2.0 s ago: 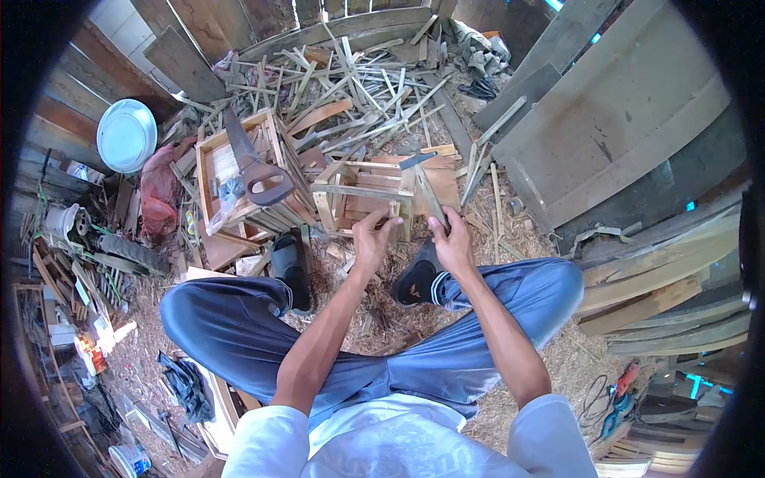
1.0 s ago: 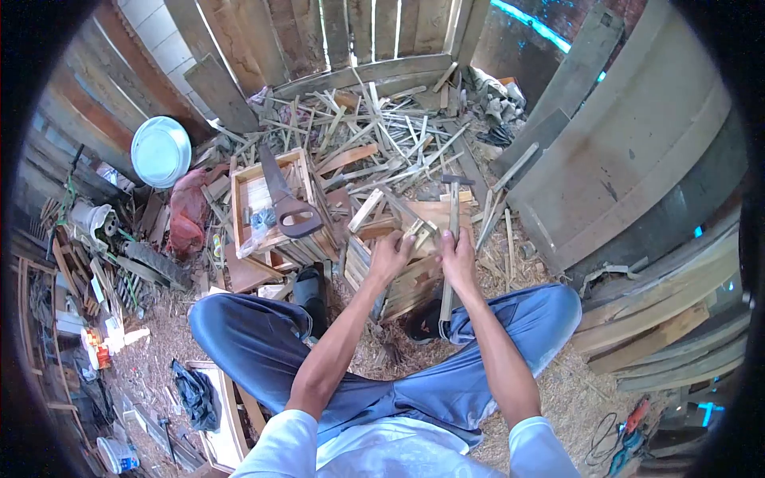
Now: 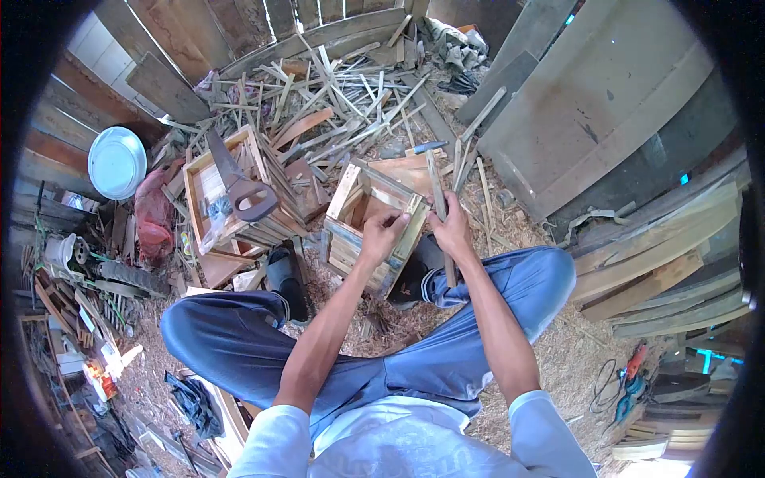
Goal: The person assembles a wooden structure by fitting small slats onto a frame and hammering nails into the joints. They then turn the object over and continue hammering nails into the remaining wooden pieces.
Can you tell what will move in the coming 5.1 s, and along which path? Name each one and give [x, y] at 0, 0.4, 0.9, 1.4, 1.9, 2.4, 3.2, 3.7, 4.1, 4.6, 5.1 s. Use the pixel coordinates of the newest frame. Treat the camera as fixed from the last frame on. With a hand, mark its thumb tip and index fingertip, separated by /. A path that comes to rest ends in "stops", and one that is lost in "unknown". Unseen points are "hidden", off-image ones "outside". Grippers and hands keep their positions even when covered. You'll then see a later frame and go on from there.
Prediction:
wooden-handled hammer: [439, 201] [441, 202] [442, 204] [456, 216] [436, 222] [451, 219] [453, 219] [440, 224] [450, 223] [453, 221] [456, 221]
left hand: [407, 215]/[407, 217] [408, 214]/[405, 214] [410, 214]/[405, 214] [413, 212]/[410, 210] [414, 209]/[410, 214] [416, 206]/[412, 206] [415, 209]/[409, 212] [416, 209]/[410, 214] [415, 211]/[409, 217] [419, 212]/[421, 203] [412, 202]/[418, 197]
right hand: [430, 210]/[437, 195] [430, 210]/[436, 196] [430, 210]/[436, 193] [441, 220]/[449, 214] [433, 243]/[438, 235] [445, 238]/[450, 229] [444, 237]/[452, 230] [439, 240]/[446, 238] [440, 241]/[448, 238] [443, 239]/[450, 240] [446, 240]/[452, 239]

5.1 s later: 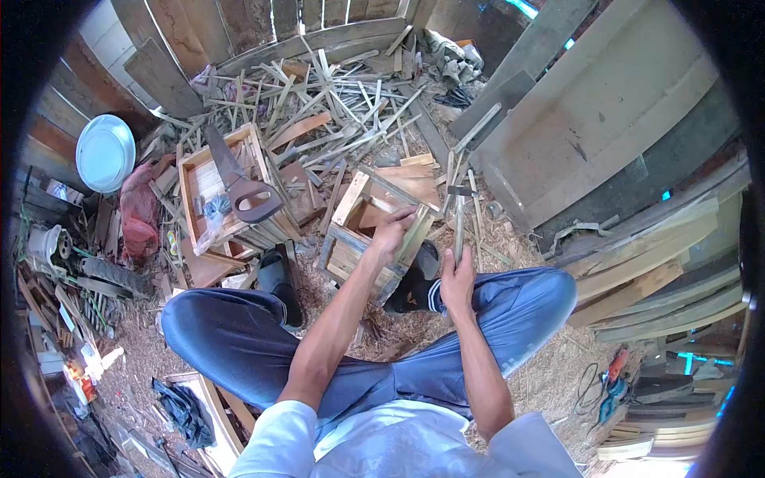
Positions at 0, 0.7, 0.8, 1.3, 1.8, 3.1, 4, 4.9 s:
wooden-handled hammer: [459, 231] [454, 228] [451, 228] [436, 239] [439, 238] [439, 210] [421, 215] [471, 223]
small wooden slatted box frame: [377, 234] [374, 240] [374, 240] [371, 244] [370, 244] [364, 254] [368, 239] [368, 234]
left hand: [415, 211]/[420, 206] [412, 215]/[413, 218] [412, 216]/[413, 220] [400, 234]/[404, 237] [404, 237]/[402, 237] [406, 254]/[398, 252] [412, 248]/[397, 236] [405, 232]/[393, 224]
right hand: [450, 248]/[454, 248] [448, 246]/[451, 249] [447, 246]/[451, 247] [420, 242]/[425, 242] [419, 241]/[424, 237] [430, 209]/[435, 211] [418, 232]/[425, 215] [478, 223]/[468, 214]

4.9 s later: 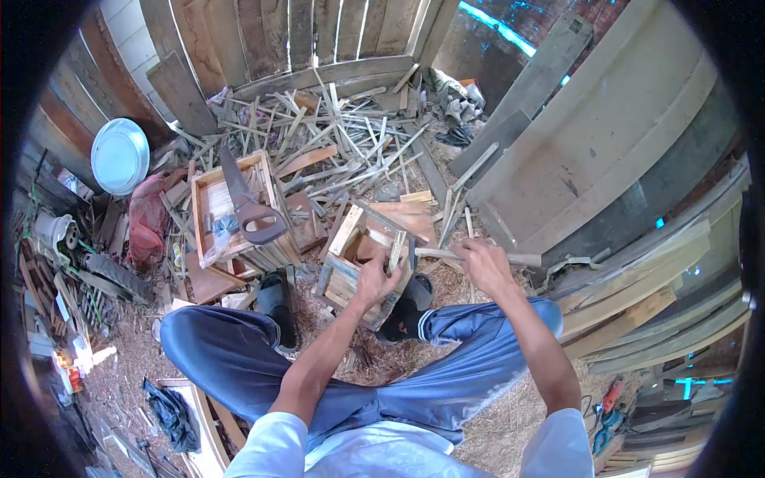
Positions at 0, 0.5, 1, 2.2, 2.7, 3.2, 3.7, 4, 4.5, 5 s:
wooden-handled hammer: [460, 256] [458, 249] [460, 243] [451, 254] [461, 240] [459, 233] [455, 232] [447, 230] [423, 233] [420, 233]
left hand: [398, 263]/[388, 255] [398, 265]/[389, 261] [399, 265]/[389, 261] [397, 266]/[389, 261] [398, 268]/[388, 262] [401, 262]/[395, 263] [402, 259]/[393, 263] [404, 251]/[403, 253] stops
right hand: [467, 256]/[457, 247] [454, 252]/[456, 251] [457, 255]/[458, 254] [454, 256]/[452, 256] [467, 244]/[459, 233] [459, 237]/[462, 224] [456, 237]/[459, 225] [445, 233]/[448, 228] [419, 242]/[420, 235] [418, 241]/[419, 235]

